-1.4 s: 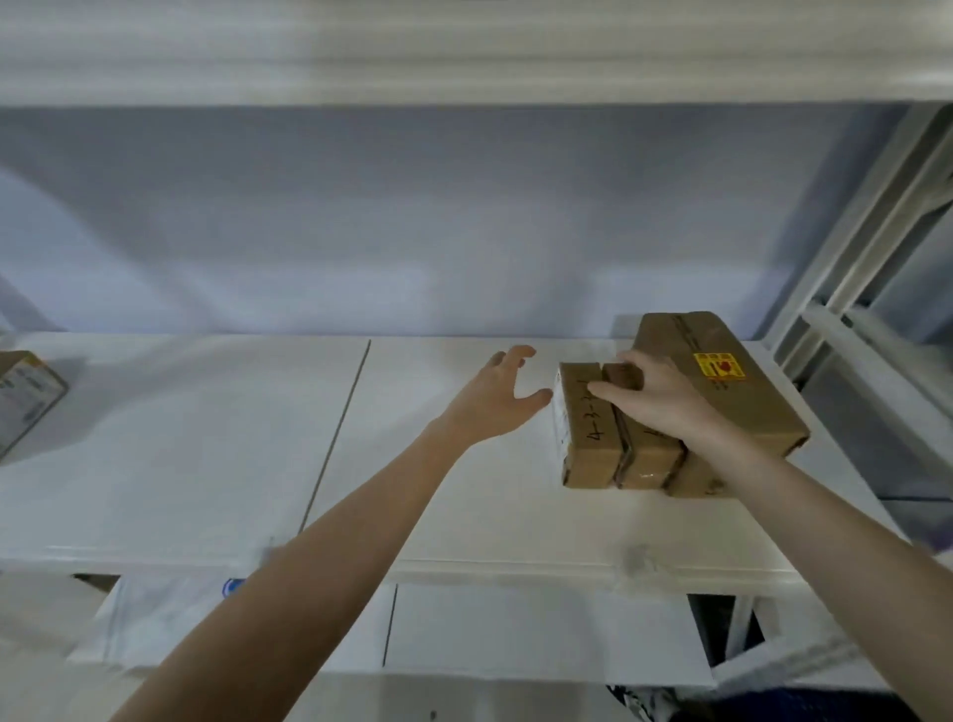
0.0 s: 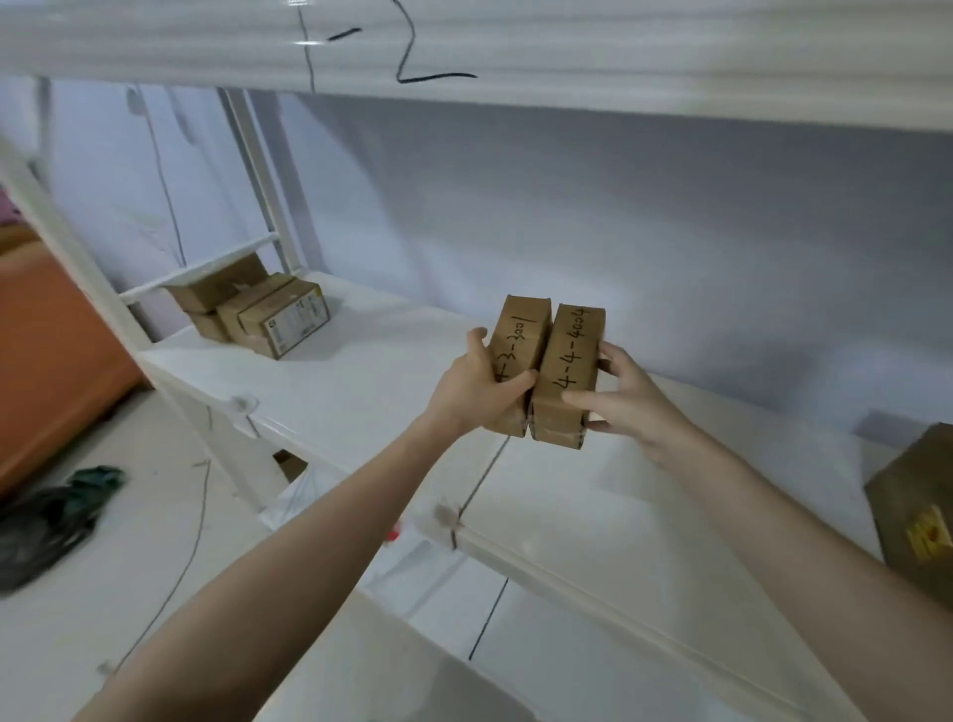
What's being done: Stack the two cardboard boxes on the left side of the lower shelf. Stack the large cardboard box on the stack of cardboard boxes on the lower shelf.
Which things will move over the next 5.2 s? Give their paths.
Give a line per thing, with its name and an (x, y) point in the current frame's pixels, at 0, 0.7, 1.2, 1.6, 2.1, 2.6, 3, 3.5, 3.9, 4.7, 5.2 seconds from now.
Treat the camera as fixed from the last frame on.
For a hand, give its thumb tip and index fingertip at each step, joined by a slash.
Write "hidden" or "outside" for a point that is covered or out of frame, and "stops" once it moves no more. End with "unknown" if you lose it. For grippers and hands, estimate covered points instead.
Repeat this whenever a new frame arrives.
pair of small cardboard boxes with handwritten numbers: (545, 369) (331, 334) (338, 333) (334, 333) (330, 344) stops
large cardboard box with yellow stickers: (919, 514) (919, 514) (919, 514) (919, 514) (919, 514) (919, 514) (919, 514) (919, 514) (901, 479) (408, 257) (348, 308)
left hand: (533, 368)/(485, 328) (311, 322)/(298, 297) (311, 323)/(309, 306) (294, 309)/(308, 306) (322, 297)/(325, 277) (478, 310)/(462, 263) (764, 405)/(720, 340) outside/(947, 503) outside/(894, 454) (371, 221)/(372, 245) (225, 219)/(225, 235)
right hand: (564, 389)/(588, 338) (318, 340)/(365, 315) (315, 335)/(363, 314) (316, 335)/(362, 314) (351, 313)/(399, 291) (514, 312)/(570, 271) (834, 399)/(900, 350) outside outside (403, 287)/(400, 229) (254, 271)/(245, 261)

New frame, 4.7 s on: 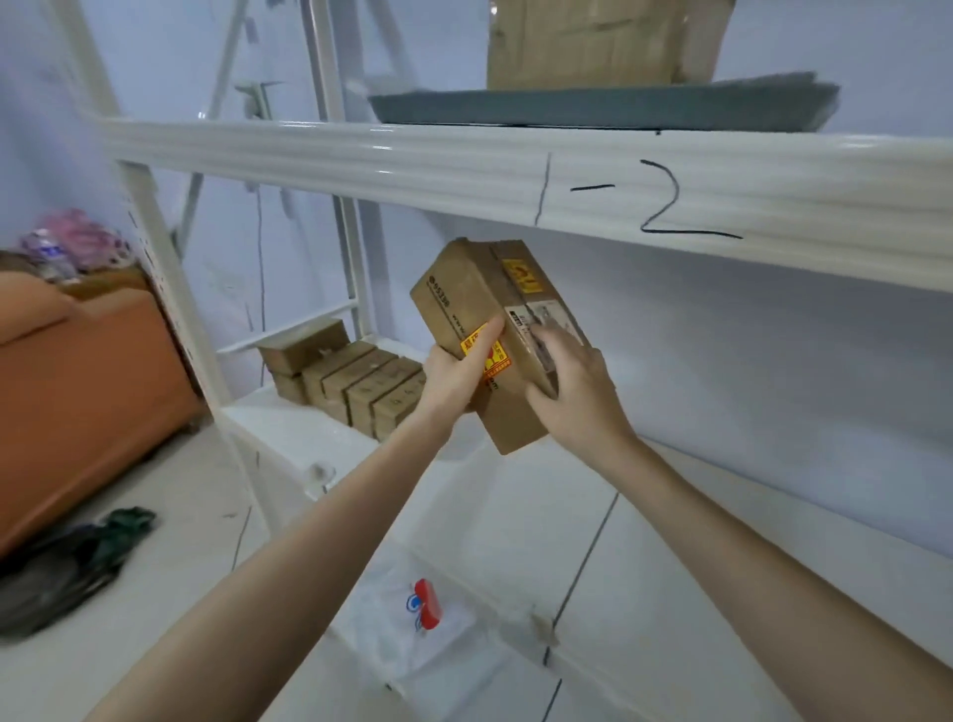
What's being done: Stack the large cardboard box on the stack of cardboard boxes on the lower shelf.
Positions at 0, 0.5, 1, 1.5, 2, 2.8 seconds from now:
large cardboard box with yellow stickers: (499, 339) (432, 383) (468, 402) (460, 400) (431, 355) (407, 381)
left hand: (505, 318)/(493, 336) (345, 298)/(331, 307) (385, 335)/(380, 338) (371, 340)/(387, 359) (342, 314)/(356, 309) (357, 353)/(353, 334)
right hand: (529, 383)/(529, 326) (362, 346)/(352, 335) (402, 354)/(424, 334) (413, 359)/(462, 349) (408, 318)/(413, 307) (409, 311)/(404, 306)

